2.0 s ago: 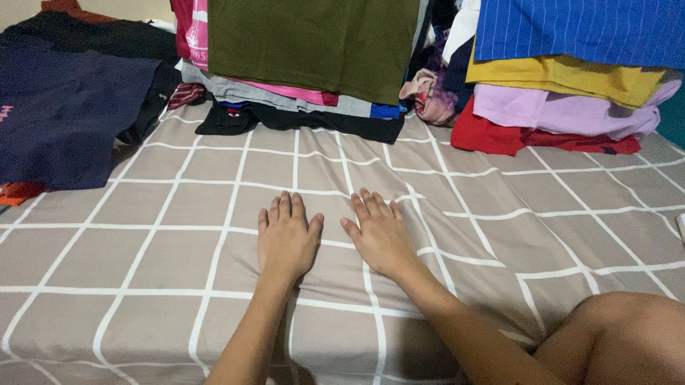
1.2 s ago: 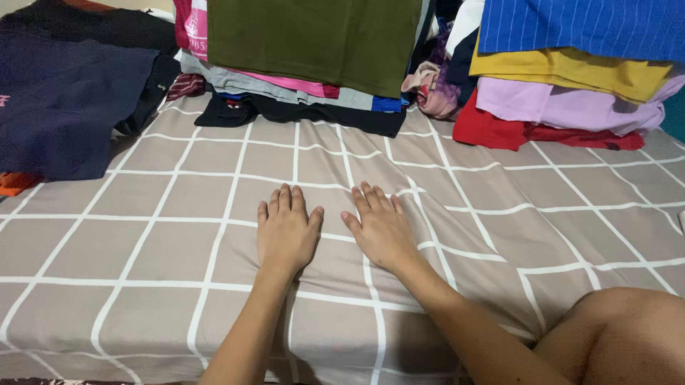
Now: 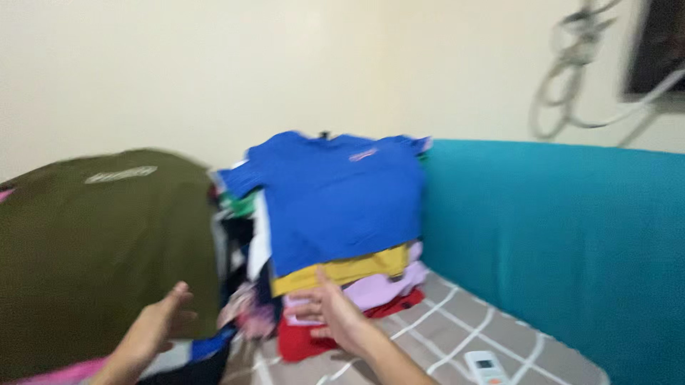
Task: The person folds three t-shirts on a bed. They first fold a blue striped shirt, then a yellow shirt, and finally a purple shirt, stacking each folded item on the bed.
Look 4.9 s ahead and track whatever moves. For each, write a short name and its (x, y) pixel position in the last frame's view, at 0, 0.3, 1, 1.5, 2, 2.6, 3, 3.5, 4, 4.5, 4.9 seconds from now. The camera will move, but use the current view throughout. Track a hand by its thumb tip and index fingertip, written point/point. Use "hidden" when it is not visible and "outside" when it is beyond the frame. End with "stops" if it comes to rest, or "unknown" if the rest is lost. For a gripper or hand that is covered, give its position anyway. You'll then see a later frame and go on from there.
blue striped t-shirt: (340, 200) (340, 200) (343, 179) (339, 179) (303, 215) outside outside outside outside outside outside
left hand: (179, 288)/(187, 298) (236, 191)/(270, 208) (292, 238)/(287, 246) (270, 227)/(266, 236) (137, 165)/(148, 172) outside outside unknown
right hand: (320, 271)/(290, 297) (441, 211)/(394, 204) (427, 211)/(391, 216) (393, 241)/(373, 257) (230, 280)/(243, 210) outside outside/(44, 344) (131, 307)/(137, 260) (252, 223)/(242, 187) (316, 289)/(325, 279) outside

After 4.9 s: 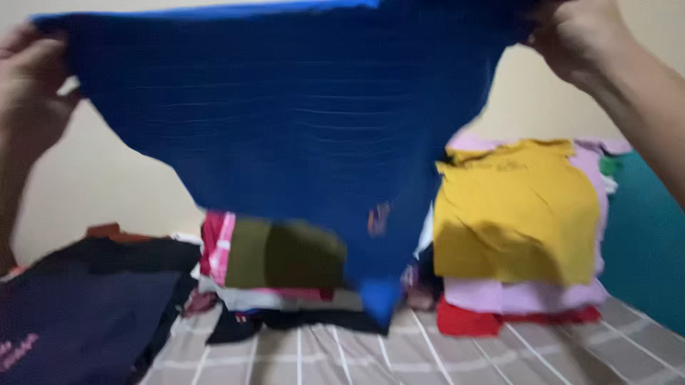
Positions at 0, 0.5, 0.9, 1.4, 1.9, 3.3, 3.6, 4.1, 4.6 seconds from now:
blue striped t-shirt: (300, 123) (341, 364) outside outside (333, 361) outside (332, 382) outside (344, 374)
left hand: (66, 54)/(64, 42) outside outside outside outside outside outside outside outside/(261, 365)
right hand: (528, 1)/(520, 3) outside outside outside (484, 372)/outside outside (440, 359)/(458, 346) (461, 374)/(468, 360) (404, 363)/(418, 344)

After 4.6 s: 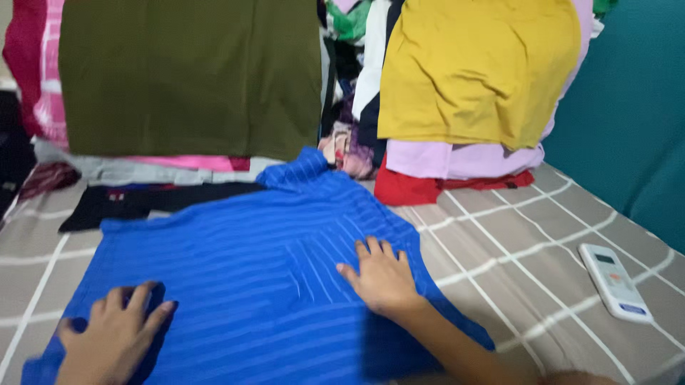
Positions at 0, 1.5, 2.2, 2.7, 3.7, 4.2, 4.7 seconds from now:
blue striped t-shirt: (268, 283) (256, 296) (257, 360) (250, 349) (254, 350) (233, 341) (267, 336)
left hand: (167, 308)/(151, 282) (87, 246)/(79, 233) outside (65, 299)/(51, 307) (50, 316)/outside (119, 362)/(87, 331) outside/(358, 348)
right hand: (342, 269)/(361, 244) (357, 190)/(359, 183) (432, 348)/(404, 326) (389, 230)/(395, 226) (381, 262)/(396, 239) (365, 302)/(369, 267) (440, 367)/(401, 325)

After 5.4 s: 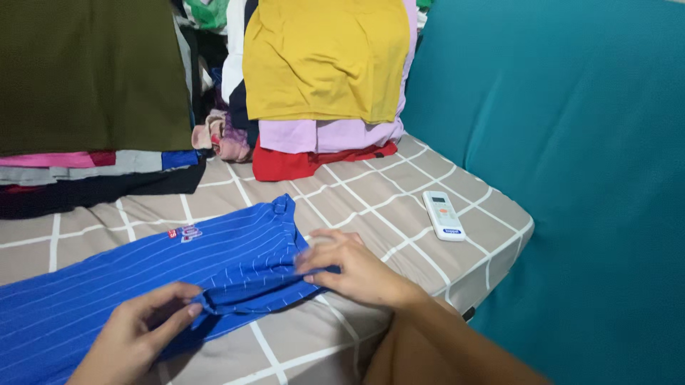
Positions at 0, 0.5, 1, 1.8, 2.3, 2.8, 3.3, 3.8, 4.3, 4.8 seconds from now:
blue striped t-shirt: (139, 280) (143, 296) (129, 305) (145, 300) (152, 293) (133, 311) (135, 328) (99, 334) (102, 326) (126, 308)
left hand: (197, 311)/(197, 305) (246, 354)/(239, 317) (227, 362)/(221, 355) (75, 263)/(65, 264) (98, 269)/(94, 259) (1, 321)/outside outside (222, 367)/(228, 338) (184, 236)/(197, 243) (178, 243)/(164, 241)
right hand: (310, 285)/(297, 277) (306, 337)/(315, 323) (297, 242)/(302, 249) (282, 204)/(297, 195) (291, 197)/(293, 195) (245, 231)/(250, 202) (272, 267)/(276, 230) (284, 352)/(264, 312) (274, 207)/(267, 204) (277, 228)/(282, 214)

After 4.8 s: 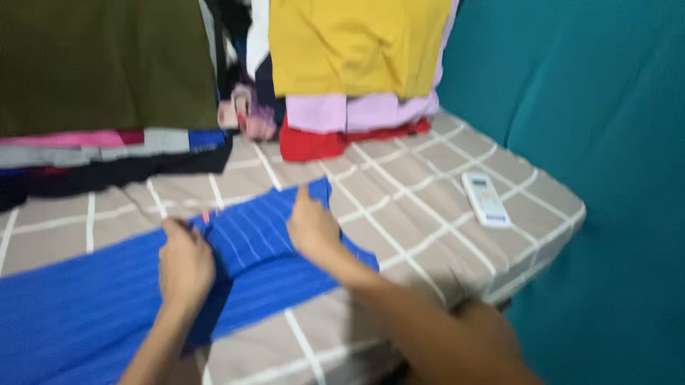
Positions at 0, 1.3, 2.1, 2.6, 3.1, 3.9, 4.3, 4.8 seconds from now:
blue striped t-shirt: (144, 294) (144, 303) (163, 291) (198, 277) (219, 274) (230, 270) (229, 272) (227, 278)
left hand: (195, 225)/(181, 223) (154, 290)/(153, 258) outside (53, 238)/(66, 230) (79, 275)/(65, 249) (136, 280)/(91, 265) (121, 273)/(77, 265) (82, 248)/(90, 253)
right hand: (300, 211)/(305, 195) (251, 246)/(278, 203) (67, 335)/(109, 269) (145, 215)/(129, 236) (164, 258)/(187, 216) (155, 270)/(192, 219) (164, 274)/(196, 224) (134, 274)/(170, 221)

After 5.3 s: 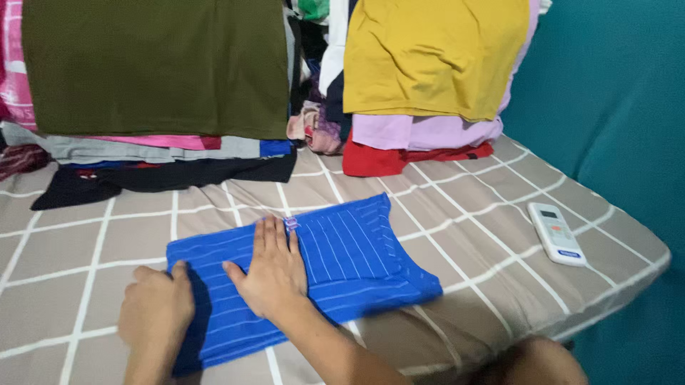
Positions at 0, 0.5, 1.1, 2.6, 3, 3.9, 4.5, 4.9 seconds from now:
blue striped t-shirt: (294, 278) (232, 291) (272, 265) (305, 266) (303, 273) (284, 274) (288, 288) (282, 284)
left hand: (180, 261)/(146, 279) (95, 260)/(80, 280) (226, 176)/(235, 178) (293, 255)/(252, 222) (290, 262)/(240, 243) (301, 351)/(323, 283) (210, 290)/(198, 300) (206, 238)/(208, 254)
right hand: (226, 257)/(264, 214) (167, 286)/(215, 244) (314, 187)/(263, 183) (344, 248)/(347, 198) (320, 284)/(353, 243) (376, 212)/(342, 227) (348, 272)/(361, 254) (347, 238)/(353, 222)

